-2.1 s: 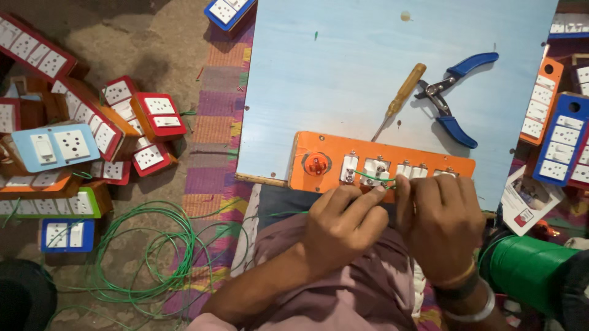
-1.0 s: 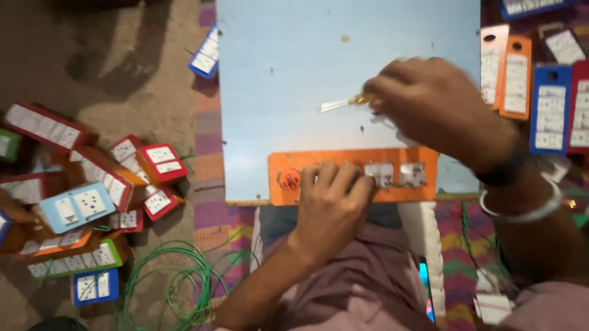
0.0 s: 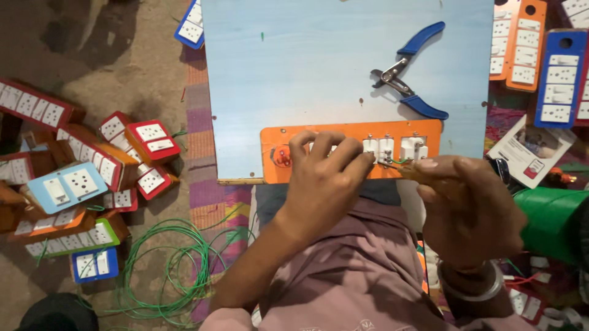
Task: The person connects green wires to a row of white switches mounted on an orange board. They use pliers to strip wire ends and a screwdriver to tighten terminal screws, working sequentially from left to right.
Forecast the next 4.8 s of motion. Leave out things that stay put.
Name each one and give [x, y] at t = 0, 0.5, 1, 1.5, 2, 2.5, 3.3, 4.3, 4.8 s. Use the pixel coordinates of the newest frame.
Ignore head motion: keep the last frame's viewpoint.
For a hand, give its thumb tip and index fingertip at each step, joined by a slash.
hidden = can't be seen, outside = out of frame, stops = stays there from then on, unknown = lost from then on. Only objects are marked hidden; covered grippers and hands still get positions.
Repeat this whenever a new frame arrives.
yellow-handled screwdriver: [416, 175] [400, 179] [401, 167] [405, 171] [405, 168] [414, 164] [387, 168] [390, 168] [411, 106]
left hand: [365, 165]/[369, 159] [367, 165]/[367, 158] [368, 163]/[367, 155] [369, 162]/[366, 155] [370, 162]/[367, 155] [370, 161]/[367, 156] [371, 162]/[369, 154] [369, 164]/[368, 150] [315, 199]/[317, 183]
right hand: [425, 177]/[461, 156] [396, 180]/[423, 165] [389, 162]/[414, 140] [421, 164]/[431, 150] [421, 162]/[422, 150] [463, 181]/[462, 156] [402, 176]/[406, 170] [445, 172]/[403, 187] [380, 62]/[390, 36]

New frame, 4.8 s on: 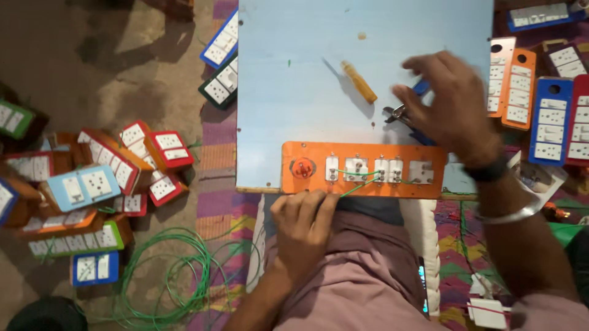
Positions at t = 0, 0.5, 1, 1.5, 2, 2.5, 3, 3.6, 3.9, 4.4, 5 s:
blue-handled wire stripper pliers: [407, 110] [508, 67] [366, 225] [359, 219] [356, 217] [353, 217] [355, 222] [370, 241] [374, 255] [391, 279] [398, 215]
long green wire: [354, 188] [344, 188] [346, 178] [345, 178] [346, 178] [347, 177] [345, 182] [353, 209] [353, 220] [347, 212] [372, 207]
left hand: [329, 210]/[333, 194] [335, 192]/[333, 185] [331, 188]/[338, 168] [345, 196]/[339, 171] [344, 194]/[339, 172] [340, 193]/[342, 171] [342, 194]/[339, 177] [346, 214]/[347, 205] [350, 231]/[343, 226] [349, 188]/[343, 172] [382, 187]/[390, 174]
right hand: [394, 93]/[403, 73] [483, 87]/[487, 57] [378, 247]/[348, 215] [362, 238]/[347, 204] [356, 234]/[345, 202] [351, 236]/[338, 206] [343, 240]/[344, 212] [364, 254]/[362, 209] [371, 273]/[360, 228] [378, 300]/[381, 242] [383, 232]/[406, 178]

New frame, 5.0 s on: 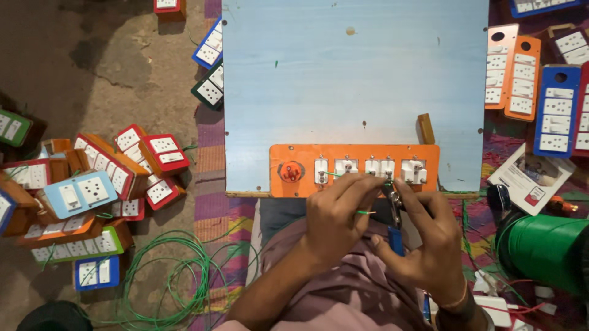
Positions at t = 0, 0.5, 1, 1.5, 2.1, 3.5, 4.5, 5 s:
blue-handled wire stripper pliers: [395, 217] [404, 214] [546, 277] [353, 72] [358, 84] stops
long green wire: [364, 212] [366, 212] [369, 209] [338, 236] [346, 224] [342, 202] [342, 199] [338, 202]
left hand: [374, 191]/[380, 178] [372, 194]/[383, 178] [375, 187]/[383, 175] [359, 203]/[354, 195] [353, 195]/[349, 190] [347, 196]/[348, 178] [341, 193]/[349, 179] [342, 193]/[349, 177]
right hand: [379, 235]/[400, 180] [397, 234]/[400, 180] [429, 214]/[464, 180] [353, 106]/[338, 54] [362, 197]/[367, 186] [361, 194]/[371, 189] [369, 192]/[366, 187] [368, 187]/[367, 186]

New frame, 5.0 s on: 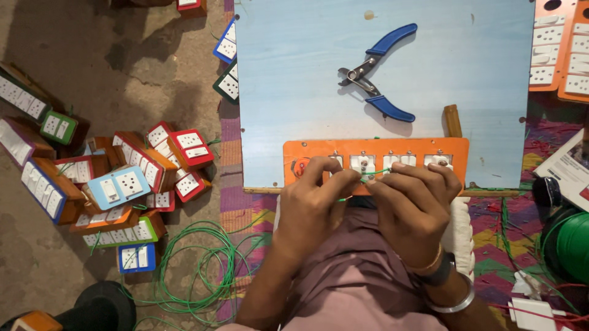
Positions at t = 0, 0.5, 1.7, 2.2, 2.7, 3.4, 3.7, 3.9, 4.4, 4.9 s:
yellow-handled screwdriver: [452, 122] [452, 122] [397, 188] [393, 192] [398, 184] [385, 178] [374, 177] [371, 178] [359, 182] hidden
long green wire: [342, 200] [342, 199] [341, 193] [340, 192] [342, 190] [343, 188] [343, 186] [345, 192] hidden hidden
right hand: [376, 185]/[374, 183] [373, 184]/[374, 184] [403, 205]/[425, 185] [402, 204]/[415, 190] [402, 199]/[422, 189] [359, 190]/[379, 175] [355, 197]/[351, 189] [351, 195]/[361, 191] [354, 215]/[382, 207] [355, 194]/[372, 214]

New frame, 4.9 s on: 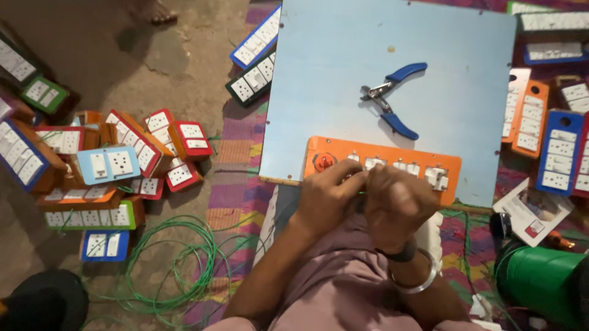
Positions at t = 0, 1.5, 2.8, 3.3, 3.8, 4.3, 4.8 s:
long green wire: hidden [334, 194] [345, 161] [345, 161] [344, 166] [339, 165] [345, 164]
left hand: [363, 185]/[369, 173] [325, 203]/[331, 190] [330, 172]/[334, 161] [335, 170]/[336, 161] [330, 174]/[329, 169] [327, 175]/[327, 168] [337, 172]/[342, 161]
right hand: [386, 182]/[389, 206] [379, 199]/[382, 196] [359, 164]/[358, 158] [357, 164]/[359, 159] [348, 162]/[364, 163] [351, 162]/[369, 172] [376, 114]/[397, 121]

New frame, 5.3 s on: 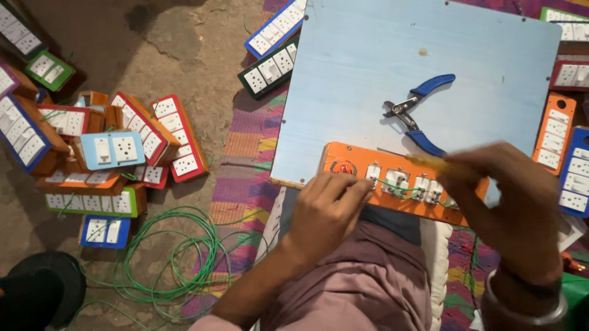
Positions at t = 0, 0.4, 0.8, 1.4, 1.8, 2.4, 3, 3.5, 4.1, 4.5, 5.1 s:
yellow-handled screwdriver: [425, 162] [420, 208] [406, 204] [387, 195] [392, 196] hidden hidden [443, 118] [442, 157] stops
blue-handled wire stripper pliers: [411, 112] [411, 112] [411, 112] [411, 112] [411, 112] [411, 112] [411, 112] [411, 112] [415, 107] [460, 75] [351, 209]
long green wire: [372, 185] [373, 187] [373, 189] [372, 187] [370, 189] hidden hidden [349, 193] [346, 179] [353, 180] [360, 179]
left hand: [366, 196]/[366, 186] [370, 193]/[368, 185] [370, 194]/[368, 185] [369, 194]/[367, 186] [368, 197]/[367, 187] [368, 209]/[367, 193] [370, 200]/[369, 185] [340, 210]/[330, 198] [309, 190]/[329, 175] [331, 176]/[342, 167] [335, 169]/[344, 158]
right hand: [442, 179]/[449, 162] [421, 205]/[429, 190] [411, 208]/[430, 182] [391, 208]/[398, 191] [399, 201]/[404, 191] [394, 229]/[389, 229] [408, 214]/[388, 223] [486, 74]/[461, 86] [423, 138]/[419, 88] [461, 95]/[457, 52] [373, 230]/[330, 207]

